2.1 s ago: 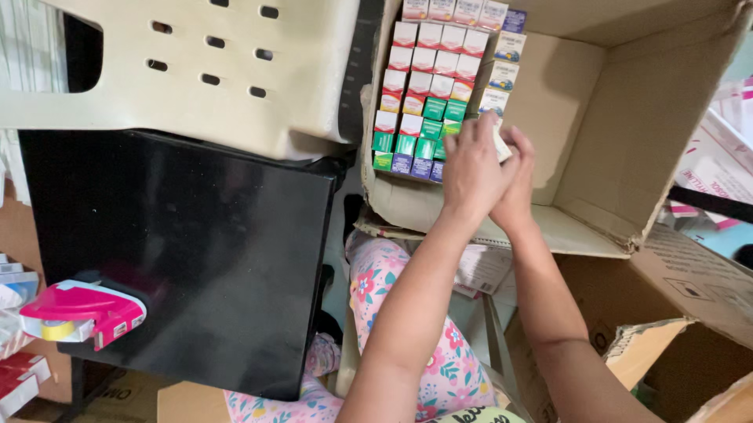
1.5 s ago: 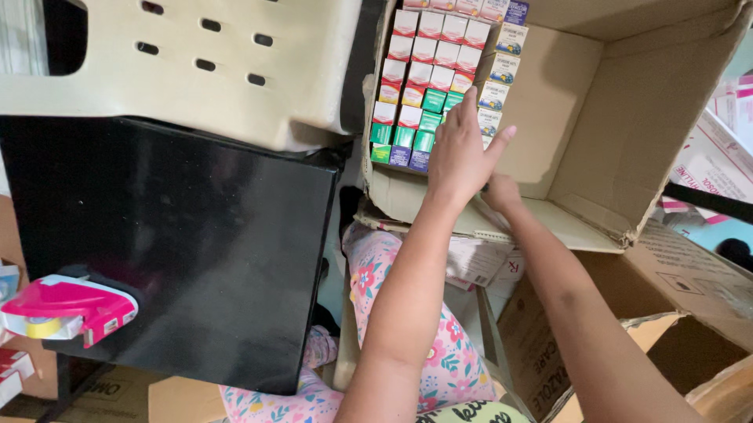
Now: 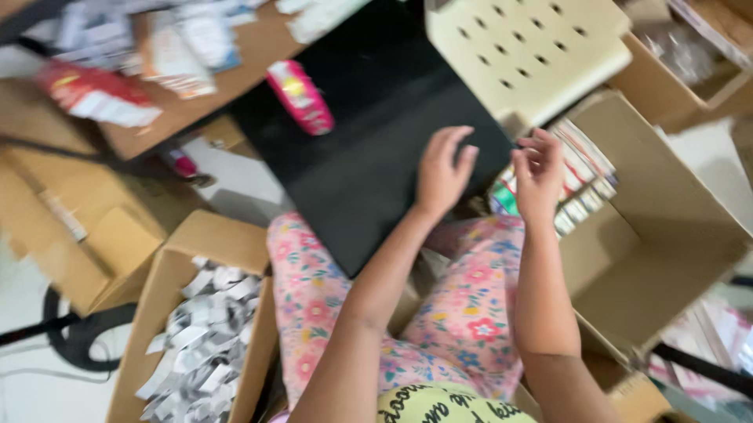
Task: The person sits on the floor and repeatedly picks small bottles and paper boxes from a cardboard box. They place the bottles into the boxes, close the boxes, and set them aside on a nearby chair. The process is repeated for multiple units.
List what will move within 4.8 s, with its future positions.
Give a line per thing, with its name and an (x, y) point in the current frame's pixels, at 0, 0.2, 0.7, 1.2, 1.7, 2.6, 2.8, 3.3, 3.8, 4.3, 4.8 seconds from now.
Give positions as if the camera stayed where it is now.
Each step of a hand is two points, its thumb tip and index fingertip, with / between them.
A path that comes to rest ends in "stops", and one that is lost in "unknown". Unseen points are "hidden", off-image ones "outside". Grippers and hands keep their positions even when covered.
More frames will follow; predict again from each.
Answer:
pink tape dispenser: (301, 98) (301, 98) (347, 104) (413, 92) (413, 89) stops
large cardboard box of colorful medicine boxes: (624, 223) (624, 223) (624, 223) (624, 223) (624, 223) (624, 223) (624, 223) (677, 285) (672, 272) (551, 271) (551, 271)
left hand: (470, 148)/(466, 131) (378, 136)/(367, 118) (314, 207)/(302, 195) (307, 228)/(299, 214) (194, 303)/(180, 298) (403, 220)/(400, 205) (530, 260)/(537, 243) (548, 244)/(550, 230) (496, 233)/(498, 217) (268, 255)/(261, 241) (241, 270)/(231, 255)
right hand: (516, 154)/(534, 135) (417, 141)/(431, 112) (366, 115)/(386, 104) (416, 81)/(457, 64) (221, 232)/(207, 214) (511, 200)/(516, 190) (597, 251)/(599, 243) (551, 283)/(562, 273) (570, 272)/(579, 271) (520, 152)/(537, 142) (350, 216)/(355, 209)

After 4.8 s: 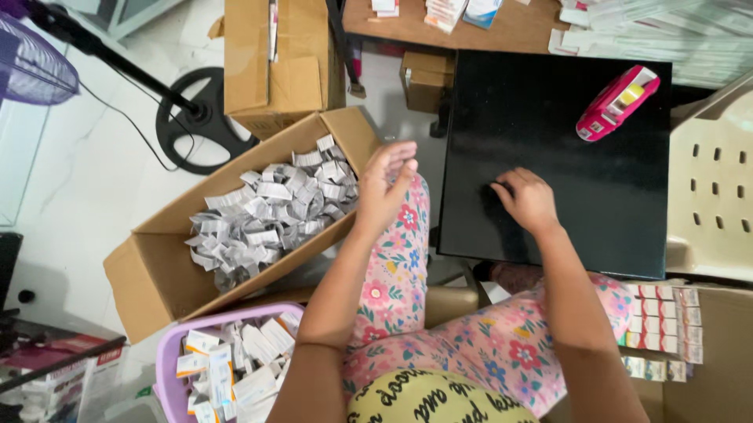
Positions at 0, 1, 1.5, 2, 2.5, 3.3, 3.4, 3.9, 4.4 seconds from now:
cardboard box of flat white and pink cartons: (282, 61) (282, 61) (282, 61) (282, 65) (278, 46) (277, 46) (270, 48) (252, 38) (252, 52)
long cardboard box of leaflets and bottles: (256, 217) (256, 217) (278, 230) (276, 231) (278, 226) (276, 228) (275, 227) (275, 227) (284, 239)
left hand: (413, 161)/(411, 144) (295, 169)/(289, 158) (302, 155)/(294, 146) (278, 114)/(251, 94) (271, 115)/(244, 101) (238, 132)/(227, 139) (228, 120)/(224, 114) (294, 102)/(283, 90) (295, 123)/(298, 120)
right hand: (495, 184)/(503, 182) (443, 140)/(445, 139) (377, 175)/(369, 156) (375, 173)/(363, 154) (375, 170)/(362, 151) (372, 169)/(358, 155) (372, 169)/(357, 156) (367, 167)/(364, 144) (387, 195)/(387, 184)

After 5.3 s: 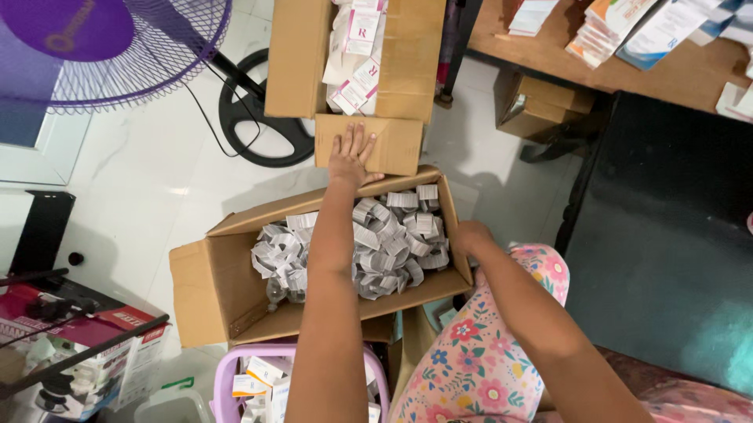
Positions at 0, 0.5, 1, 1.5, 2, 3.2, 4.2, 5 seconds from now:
cardboard box of flat white and pink cartons: (359, 73) (360, 63) (372, 77) (382, 105) stops
long cardboard box of leaflets and bottles: (335, 253) (338, 252) (343, 242) (349, 244) (349, 247) (393, 243) stops
left hand: (383, 177)/(373, 134) (371, 149)/(371, 133) (391, 145)/(390, 133) (398, 316)/(390, 279) (387, 292)/(395, 284) (415, 253)/(421, 226) (441, 195)/(443, 187) (451, 207)/(433, 181)
right hand: (460, 244)/(464, 239) (447, 227)/(461, 231) (450, 204)/(462, 210) (457, 201)/(477, 191) (462, 199)/(471, 190) (465, 218)/(464, 203) (459, 219)/(458, 202) (449, 203)/(463, 174)

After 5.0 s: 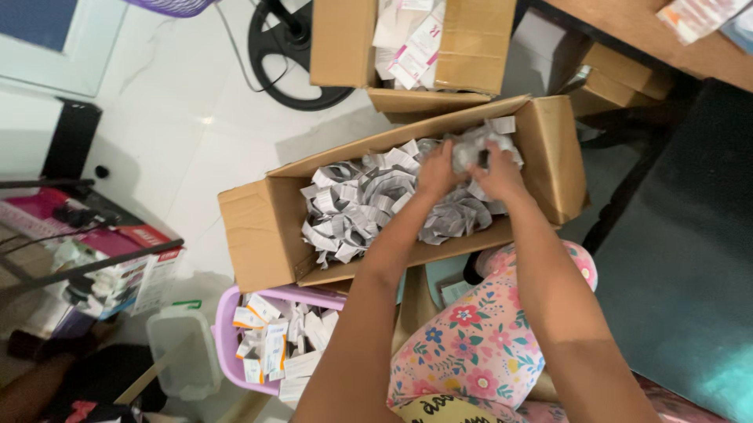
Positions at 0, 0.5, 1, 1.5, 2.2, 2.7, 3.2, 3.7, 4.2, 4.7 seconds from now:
cardboard box of flat white and pink cartons: (409, 49) (409, 49) (409, 49) (409, 49) (409, 49) (409, 49) (409, 49) (409, 49) (417, 30) (416, 15)
small clear bottle with white cap: hidden hidden hidden (407, 154) (694, 213) (693, 243) stops
small clear bottle with white cap: (473, 153) (524, 142) (510, 140) (508, 145) (708, 266) (722, 282) (728, 286) stops
folded white paper leaflet: hidden hidden hidden hidden hidden hidden hidden (473, 188) (646, 218) (667, 278)
left hand: (467, 172)/(454, 142) (457, 153)/(460, 142) (452, 148)/(454, 137) (424, 190)/(418, 157) (702, 249)/(716, 194) (696, 260)/(705, 198) (466, 173)/(457, 166) (454, 198)/(457, 191) (475, 104)/(451, 91) (464, 67)/(423, 79)
right hand: (466, 168)/(486, 139) (507, 140)/(526, 130) (495, 138)/(508, 129) (499, 142)/(513, 137) (738, 268)/outside (752, 281)/outside (508, 158)/(528, 146) (480, 204)/(467, 173) (630, 233)/(647, 233) (628, 285)/(653, 278)

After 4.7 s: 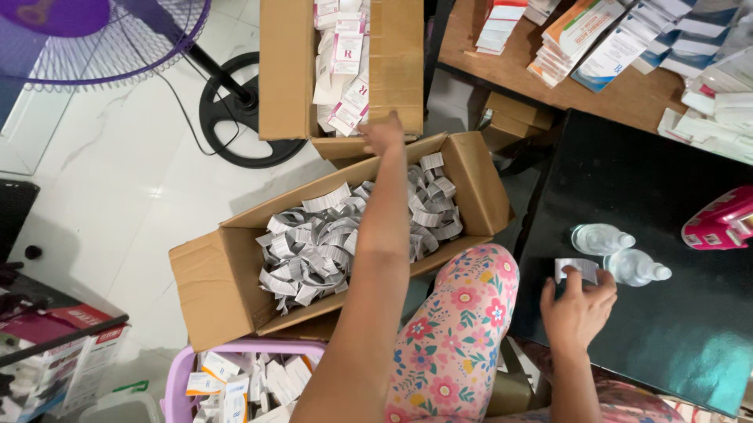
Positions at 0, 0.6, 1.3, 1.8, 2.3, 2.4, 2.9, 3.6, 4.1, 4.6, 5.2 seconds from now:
cardboard box of flat white and pink cartons: (344, 73) (329, 73) (304, 78) (320, 86) (323, 81) (323, 80) (343, 85) (367, 61) stops
folded white paper leaflet: (576, 270) (561, 273) stops
white and pink Rx carton: hidden hidden (305, 96) (305, 96) (305, 96) (305, 96) (305, 96) (371, 105) (429, 163) (439, 160) outside
white and pink Rx carton: hidden hidden hidden hidden hidden hidden hidden hidden (372, 93) (362, 106) (561, 188)
left hand: (394, 111)/(362, 123) (384, 106)/(374, 95) (361, 108)/(365, 99) (407, 143)/(412, 132) (398, 131)/(404, 120) (386, 130)/(387, 108) (426, 123)/(414, 100) (355, 134)/(343, 120) (366, 120)/(357, 96) (345, 123)/(346, 106) (507, 215)/(506, 193)
right hand: (551, 281)/(568, 272) (507, 234)/(522, 220) (395, 220)/(397, 207) (403, 218)/(405, 207) (404, 223)/(405, 210) (403, 222)/(404, 210) (408, 228)/(408, 210) (409, 201)/(428, 172) (435, 177)/(441, 169) (431, 175)/(434, 170) (724, 344)/outside

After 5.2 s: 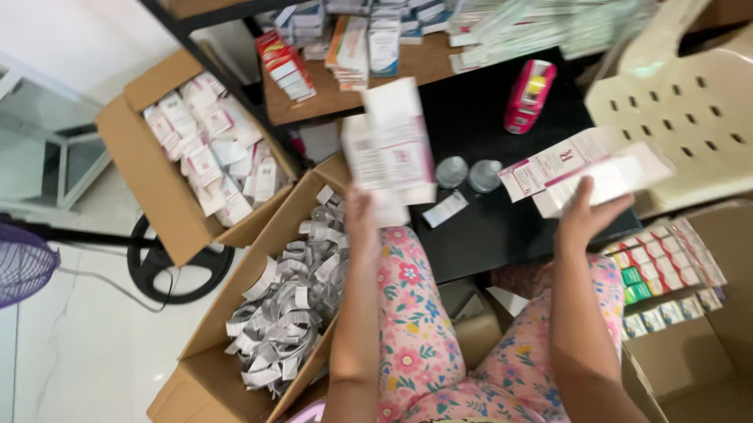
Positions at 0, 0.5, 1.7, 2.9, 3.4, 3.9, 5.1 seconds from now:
white and pink Rx carton: (579, 172) (611, 188) stops
white and pink Rx carton: (391, 150) (496, 186) (488, 220) (483, 245) (484, 250) (490, 206) (558, 187)
left hand: (369, 195)/(361, 180) (463, 209)/(457, 186) (502, 254)/(466, 198) (485, 251)/(469, 208) (480, 236)/(475, 215) (478, 235)/(443, 194) (454, 220)/(448, 199)
right hand: (581, 176)/(630, 178) (525, 187)/(524, 172) (501, 235)/(509, 197) (509, 230)/(508, 221) (487, 249)/(500, 202) (485, 233)/(507, 207) (534, 203)/(594, 189)

